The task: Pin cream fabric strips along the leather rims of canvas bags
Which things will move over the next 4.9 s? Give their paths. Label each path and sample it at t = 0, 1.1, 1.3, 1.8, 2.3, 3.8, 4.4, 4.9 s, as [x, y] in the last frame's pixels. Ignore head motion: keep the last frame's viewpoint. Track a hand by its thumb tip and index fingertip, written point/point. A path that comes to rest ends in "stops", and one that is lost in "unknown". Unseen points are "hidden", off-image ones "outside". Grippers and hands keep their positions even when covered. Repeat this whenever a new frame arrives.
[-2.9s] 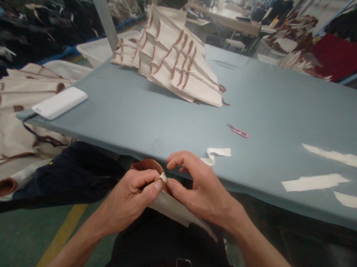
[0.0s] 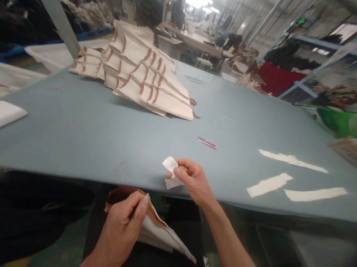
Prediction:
canvas bag with leather rim: [152, 226] [155, 255] [155, 259] [151, 254] [148, 260] [125, 241] [125, 228] [118, 255]
cream fabric strip: [172, 172] [159, 207] [154, 212] [158, 219] [156, 222] [141, 230] [142, 220] [135, 239]
left hand: [147, 198]/[144, 219] [153, 215]/[158, 219] [152, 221]/[158, 216] [148, 209]/[145, 227] [147, 227]/[152, 245] [118, 206]/[124, 239] [120, 217]/[122, 226] [120, 214]/[122, 240]
right hand: [171, 167]/[171, 167] [162, 205]/[158, 204] [161, 218]/[157, 215] [158, 220]/[158, 204] [169, 255]/[171, 207] [144, 252]/[147, 260] [157, 252]/[162, 260] [131, 235]/[138, 248]

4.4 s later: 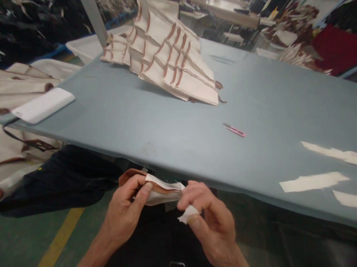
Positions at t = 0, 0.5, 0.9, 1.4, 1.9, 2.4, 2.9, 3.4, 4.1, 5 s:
canvas bag with leather rim: [157, 194] [154, 212] [152, 208] [154, 208] [154, 204] [151, 211] [152, 212] [155, 208] [158, 211] [159, 212]
cream fabric strip: [174, 188] [172, 200] [172, 196] [172, 194] [172, 197] [168, 203] [169, 200] [171, 198] [170, 213] [171, 211]
left hand: [151, 184]/[153, 193] [153, 182]/[155, 203] [154, 185]/[150, 209] [153, 184]/[147, 209] [157, 197]/[157, 207] [149, 193]/[144, 212] [150, 189]/[142, 212] [154, 203]/[156, 210] [152, 203]/[157, 216] [164, 196]/[158, 208]
right hand: [188, 216]/[191, 224] [164, 198]/[170, 210] [162, 192]/[171, 203] [161, 191]/[170, 201] [160, 195]/[170, 204] [155, 202]/[167, 209] [155, 201]/[166, 208] [156, 198]/[167, 205] [153, 199]/[165, 205] [170, 212]/[176, 220]

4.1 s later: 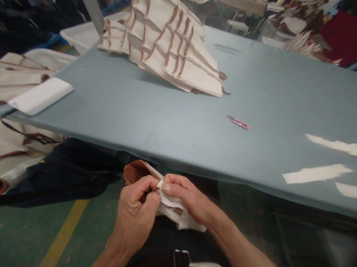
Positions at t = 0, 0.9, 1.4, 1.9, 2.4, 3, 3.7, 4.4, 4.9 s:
canvas bag with leather rim: [162, 200] [162, 201] [164, 209] [168, 225] [164, 223] [165, 225] [163, 228] stops
cream fabric strip: [174, 202] [175, 200] [181, 214] [185, 237] [181, 240] [184, 241] [179, 244] [180, 242] [180, 247]
left hand: [156, 192]/[161, 204] [168, 186]/[162, 198] [167, 184]/[170, 196] [167, 195]/[159, 215] [164, 196]/[149, 212] [158, 204]/[161, 211] [148, 211]/[164, 213] [150, 214]/[163, 208] [157, 212]/[158, 222]
right hand: [158, 188]/[169, 195] [174, 202]/[180, 209] [209, 209]/[207, 207] [153, 217]/[163, 191] [156, 213]/[185, 205] [170, 209]/[173, 211] [172, 214]/[175, 218] [163, 198]/[173, 212] [164, 204]/[173, 215]

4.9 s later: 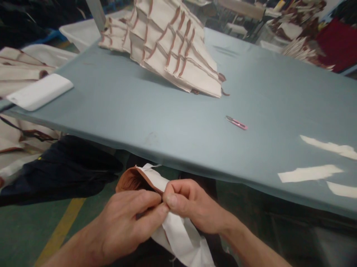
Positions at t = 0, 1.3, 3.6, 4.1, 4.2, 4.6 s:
canvas bag with leather rim: [165, 221] [174, 218] hidden outside stops
cream fabric strip: [181, 239] [188, 239] hidden outside stops
left hand: [158, 206]/[159, 217] [171, 203]/[158, 219] outside [62, 218]/[70, 236] unknown

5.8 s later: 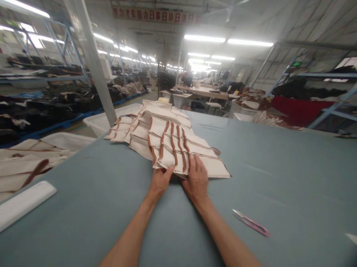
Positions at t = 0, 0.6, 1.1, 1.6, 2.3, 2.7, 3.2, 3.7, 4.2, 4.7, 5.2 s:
stack of leather-trimmed canvas bags: [187, 152] [177, 190] [152, 244] [153, 248] [148, 251] [148, 248] [150, 258] [152, 264] [159, 265] [165, 266] hidden
canvas bag with leather rim: hidden hidden hidden hidden hidden hidden [193, 248] outside outside outside outside
left hand: [171, 160]/[170, 156] [162, 217]/[158, 209] outside outside outside outside/[143, 260] outside/[146, 251] [138, 250]/[145, 238] [153, 224]/[151, 212] [156, 248]/[151, 221] unknown
right hand: [186, 173]/[190, 157] [190, 222]/[180, 201] outside outside [164, 245]/[166, 219] [156, 202]/[160, 196] [183, 233]/[179, 237] outside outside outside outside

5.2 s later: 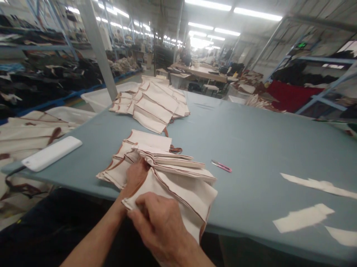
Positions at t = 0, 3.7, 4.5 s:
canvas bag with leather rim: [173, 204] hidden [232, 186]
right hand: [136, 206]/[140, 211] [198, 153]/[198, 153] [244, 162]/[242, 168]

